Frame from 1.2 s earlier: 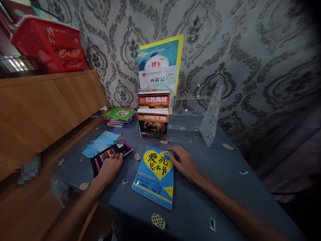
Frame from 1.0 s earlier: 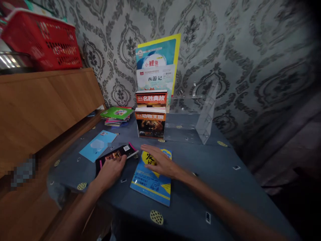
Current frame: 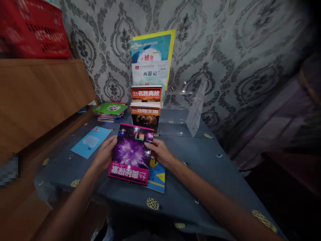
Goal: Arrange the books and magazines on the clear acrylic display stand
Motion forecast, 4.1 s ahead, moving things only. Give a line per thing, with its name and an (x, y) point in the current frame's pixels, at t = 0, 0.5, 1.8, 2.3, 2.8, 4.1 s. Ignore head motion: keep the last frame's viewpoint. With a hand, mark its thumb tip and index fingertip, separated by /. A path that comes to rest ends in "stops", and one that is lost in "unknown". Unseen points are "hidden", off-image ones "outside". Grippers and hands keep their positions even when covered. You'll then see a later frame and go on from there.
purple and magenta book: (132, 153) (137, 156) (144, 168) (146, 164) (148, 161) (148, 161)
left hand: (121, 139)/(123, 138) (121, 142)/(120, 139) (138, 160)/(137, 147) (138, 161)/(137, 148) (136, 160)/(142, 148) (139, 139)/(136, 142)
right hand: (144, 144)/(144, 144) (161, 160)/(156, 158) (140, 168)/(137, 155) (147, 145)/(148, 137) (154, 149)/(155, 144) (155, 180)/(155, 157)

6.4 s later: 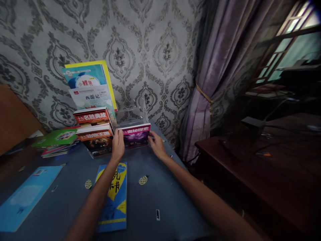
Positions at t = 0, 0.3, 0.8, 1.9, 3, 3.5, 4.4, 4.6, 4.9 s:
blue book with yellow heart: (113, 193) (113, 193) (113, 193) (113, 193) (107, 195) stops
left hand: (121, 130)/(125, 132) (125, 130)/(125, 130) (125, 127)/(124, 129) (126, 132)/(125, 131) (95, 181)/(98, 169) (94, 182)/(98, 170) (111, 200)/(108, 182) (109, 209)/(107, 188) (101, 207)/(96, 187)
right hand: (148, 137)/(145, 133) (148, 135)/(145, 130) (149, 132)/(146, 127) (149, 134)/(147, 129) (121, 175)/(119, 168) (103, 181)/(101, 170) (111, 213)/(120, 177) stops

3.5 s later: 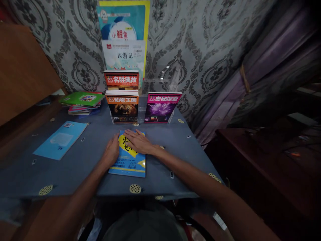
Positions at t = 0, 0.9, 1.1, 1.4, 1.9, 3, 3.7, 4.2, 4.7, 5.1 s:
blue book with yellow heart: (129, 154) (131, 153) (131, 153) (131, 153) (129, 152) (158, 114) (169, 100) (168, 97) (163, 105) (162, 105)
left hand: (117, 142)/(120, 134) (134, 158)/(130, 144) (132, 163)/(129, 148) (125, 160)/(119, 146) (119, 146)/(119, 143) (147, 112)/(146, 109) (155, 104)/(156, 103) (154, 100)/(156, 99) (150, 106)/(152, 105) (152, 109)/(149, 101)
right hand: (126, 143)/(123, 134) (134, 166)/(141, 143) (134, 166)/(140, 143) (135, 166)/(139, 143) (135, 167)/(140, 143) (171, 117)/(166, 110) (177, 105)/(177, 95) (175, 103)/(175, 94) (172, 108)/(172, 104) (172, 107)/(174, 99)

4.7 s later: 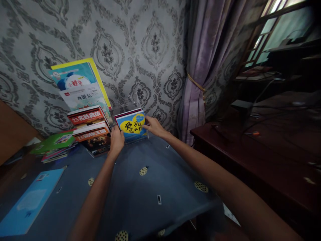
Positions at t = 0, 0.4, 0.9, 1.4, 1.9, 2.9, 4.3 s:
left hand: (121, 131)/(122, 130) (124, 133)/(119, 126) (123, 134)/(123, 130) (122, 133)/(123, 130) (123, 133)/(123, 131) (123, 137)/(123, 132) (46, 196)/(44, 192)
right hand: (143, 126)/(141, 123) (142, 125)/(141, 118) (142, 125)/(141, 120) (142, 125)/(141, 121) (143, 126)/(140, 120) (143, 126)/(142, 122) (134, 157)/(130, 156)

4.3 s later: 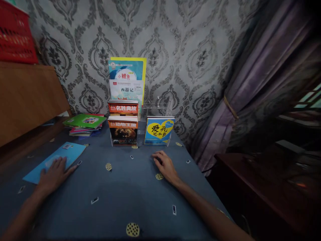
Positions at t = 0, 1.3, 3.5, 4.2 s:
light blue book with girl on cover: (56, 162) (114, 181) hidden (128, 166)
left hand: (69, 163)/(67, 159) (117, 188)/(125, 181) unknown
right hand: (155, 159)/(150, 157) (107, 180)/(105, 168) unknown

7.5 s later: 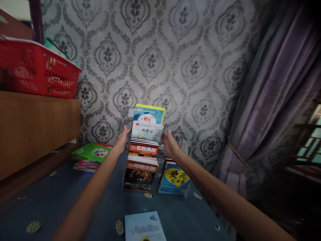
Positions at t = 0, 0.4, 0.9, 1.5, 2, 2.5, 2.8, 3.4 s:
right hand: (168, 130)/(158, 130) (166, 129)/(155, 128) (166, 130)/(156, 129) (166, 130)/(156, 130) (164, 130)/(155, 128) (164, 129)/(156, 129) (166, 126)/(158, 131) (158, 117)/(160, 116)

